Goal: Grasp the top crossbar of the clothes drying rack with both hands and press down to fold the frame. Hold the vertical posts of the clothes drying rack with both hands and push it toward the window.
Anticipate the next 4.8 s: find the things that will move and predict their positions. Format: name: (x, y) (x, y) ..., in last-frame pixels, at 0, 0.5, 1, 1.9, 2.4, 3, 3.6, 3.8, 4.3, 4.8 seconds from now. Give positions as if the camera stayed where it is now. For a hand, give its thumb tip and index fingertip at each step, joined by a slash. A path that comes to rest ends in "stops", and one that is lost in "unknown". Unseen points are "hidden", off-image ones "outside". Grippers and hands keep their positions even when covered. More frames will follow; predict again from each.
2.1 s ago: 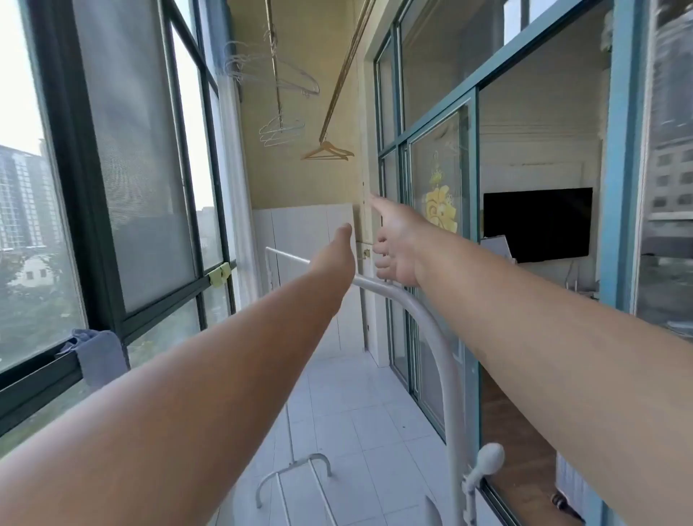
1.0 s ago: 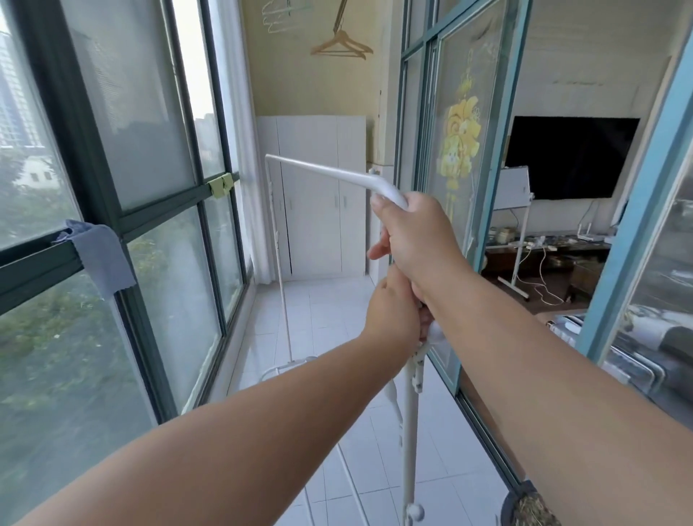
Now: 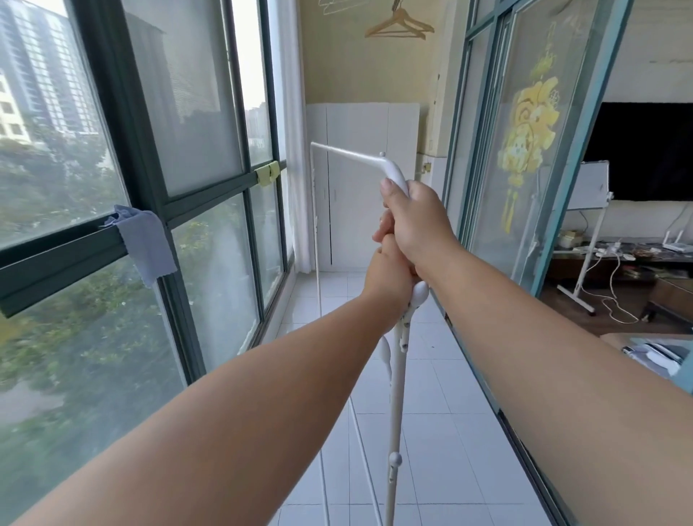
white metal clothes drying rack: (400, 352) (353, 307) (349, 264) (366, 227) (360, 213) (369, 197) (364, 195) (361, 194) (362, 193) (373, 191)
left hand: (398, 248)/(413, 266) (354, 219)/(367, 234) (346, 204)/(348, 214) (366, 185)/(367, 190) (360, 176)/(360, 181) (368, 168)/(369, 171) (364, 168)/(365, 172) (361, 167)/(362, 171) (361, 168)/(363, 172) (370, 167)/(375, 170)
right hand: (388, 179)/(385, 201) (343, 165)/(339, 186) (338, 261)/(339, 266) (362, 225)/(360, 228) (356, 210)/(354, 213) (365, 198)/(366, 200) (360, 195)/(361, 197) (358, 194)/(359, 196) (358, 194)/(360, 196) (369, 193)/(371, 195)

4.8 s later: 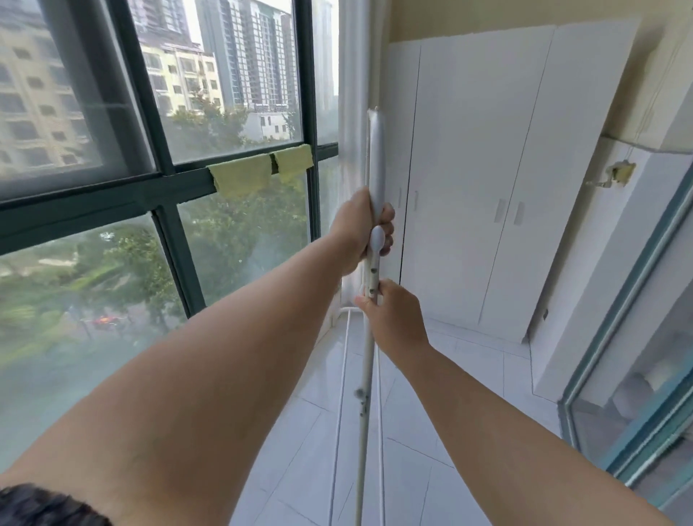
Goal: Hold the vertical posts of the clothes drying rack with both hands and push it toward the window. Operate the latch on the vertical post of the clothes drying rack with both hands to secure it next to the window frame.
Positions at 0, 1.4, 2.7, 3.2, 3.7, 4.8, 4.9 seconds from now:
white metal clothes drying rack: (371, 293) (355, 344) (340, 319) (344, 320) (319, 322) (139, 286) (126, 286)
left hand: (373, 203)/(382, 223) (309, 332)/(322, 343) (357, 315)/(351, 324) (351, 324)/(350, 338) (330, 353)/(320, 354) unknown
right hand: (361, 294)/(369, 301) (377, 331)/(373, 333) (359, 301)/(329, 287) (361, 321)/(336, 306) (338, 328)/(329, 331) (140, 293)/(139, 295) (124, 292)/(124, 292)

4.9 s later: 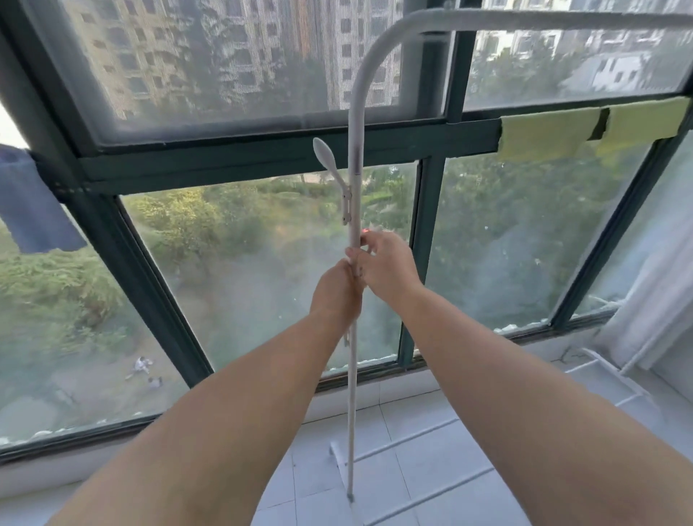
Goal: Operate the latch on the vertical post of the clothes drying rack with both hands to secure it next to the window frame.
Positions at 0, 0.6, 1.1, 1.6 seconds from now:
white metal clothes drying rack: (355, 239) (330, 210) (325, 215) (320, 214)
left hand: (358, 269)/(358, 269) (334, 234)/(335, 234) (324, 243)/(325, 239) (331, 236)/(323, 224)
right hand: (349, 245)/(351, 244) (327, 217)/(328, 220) (318, 221)/(320, 223) (336, 220)/(351, 211)

